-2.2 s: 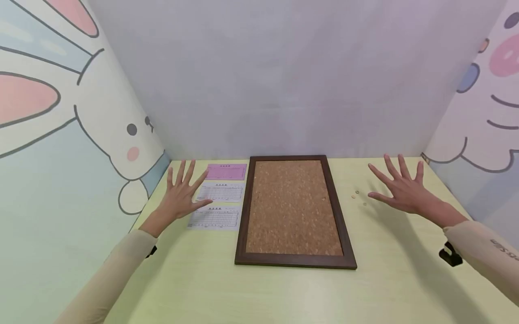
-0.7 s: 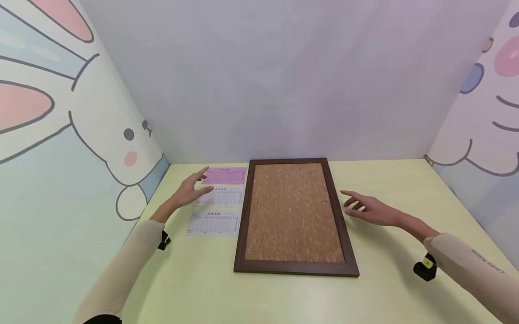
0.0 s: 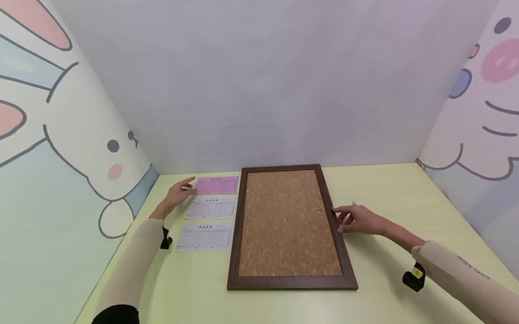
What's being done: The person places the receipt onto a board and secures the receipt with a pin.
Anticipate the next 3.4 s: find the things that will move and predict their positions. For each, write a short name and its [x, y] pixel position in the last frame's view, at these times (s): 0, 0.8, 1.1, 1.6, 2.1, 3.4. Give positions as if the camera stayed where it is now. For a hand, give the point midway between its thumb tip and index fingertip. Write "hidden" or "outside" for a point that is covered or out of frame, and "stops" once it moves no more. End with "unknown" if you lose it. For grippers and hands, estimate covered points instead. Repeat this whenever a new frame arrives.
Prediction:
pink receipt: [217, 185] [217, 184] [217, 183] [216, 184] [210, 182] [224, 170]
left hand: [193, 184] [197, 185] [197, 186] [192, 185] [184, 184] [195, 171]
right hand: [338, 224] [338, 222] [338, 222] [338, 222] [338, 216] [332, 194]

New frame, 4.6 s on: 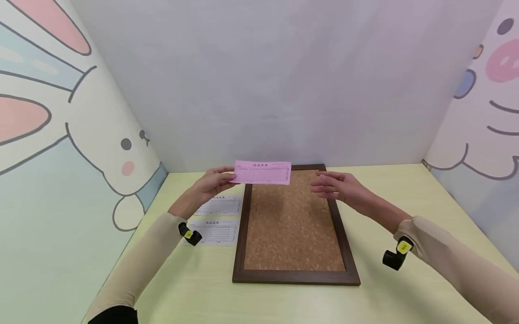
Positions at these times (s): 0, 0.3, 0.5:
pink receipt: [262, 173] [273, 177] [276, 179]
left hand: [234, 173] [245, 177] [248, 179]
right hand: [320, 176] [312, 175] [308, 177]

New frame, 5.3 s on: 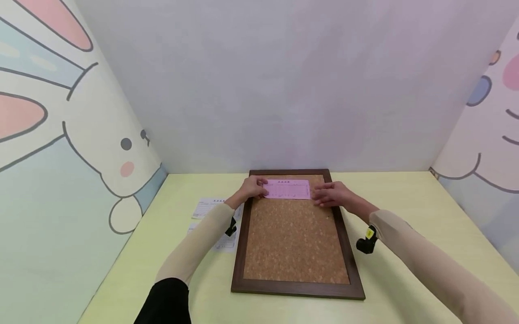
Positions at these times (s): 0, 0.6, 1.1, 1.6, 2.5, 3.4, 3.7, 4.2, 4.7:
small metal thumbtack: [362, 212] [362, 212] [361, 211] [359, 208] [357, 203] stops
right hand: [318, 191] [347, 191] [366, 212] [364, 211] [362, 207] [359, 204] [362, 205] [361, 208] [358, 208]

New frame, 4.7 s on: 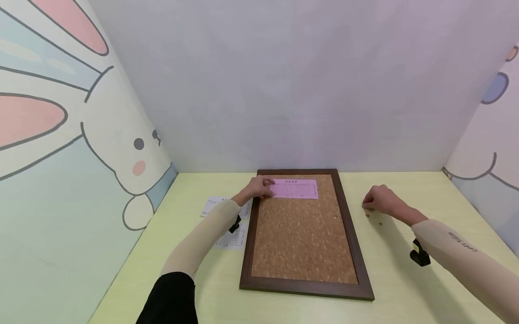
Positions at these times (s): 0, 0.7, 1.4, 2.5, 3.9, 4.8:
small metal thumbtack: [363, 206] [361, 206] [354, 196] [296, 176] [290, 181] [291, 182]
right hand: [367, 208] [371, 212] [357, 198] [300, 176] [293, 181] [294, 183]

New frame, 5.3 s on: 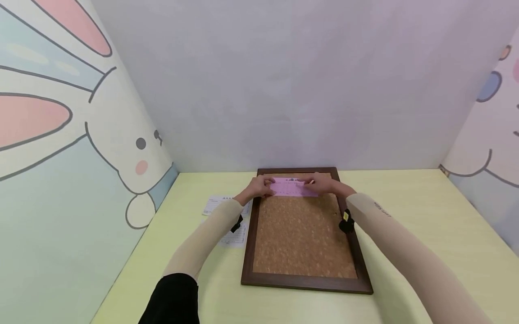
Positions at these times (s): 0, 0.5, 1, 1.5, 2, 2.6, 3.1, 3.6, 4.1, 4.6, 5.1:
white receipt: [215, 203] [215, 203] [215, 203] [215, 203] [215, 203] [233, 201] [233, 200] [231, 201] [226, 197] [242, 183] [268, 193]
left hand: [275, 189] [276, 189] [277, 191] [247, 194] [209, 200] [210, 206] [210, 206] [206, 205] [199, 192] [215, 178] [240, 183]
right hand: [303, 184] [335, 190] [344, 198] [344, 198] [344, 199] [343, 199] [344, 200] [344, 200] [344, 198] [332, 186] [306, 188]

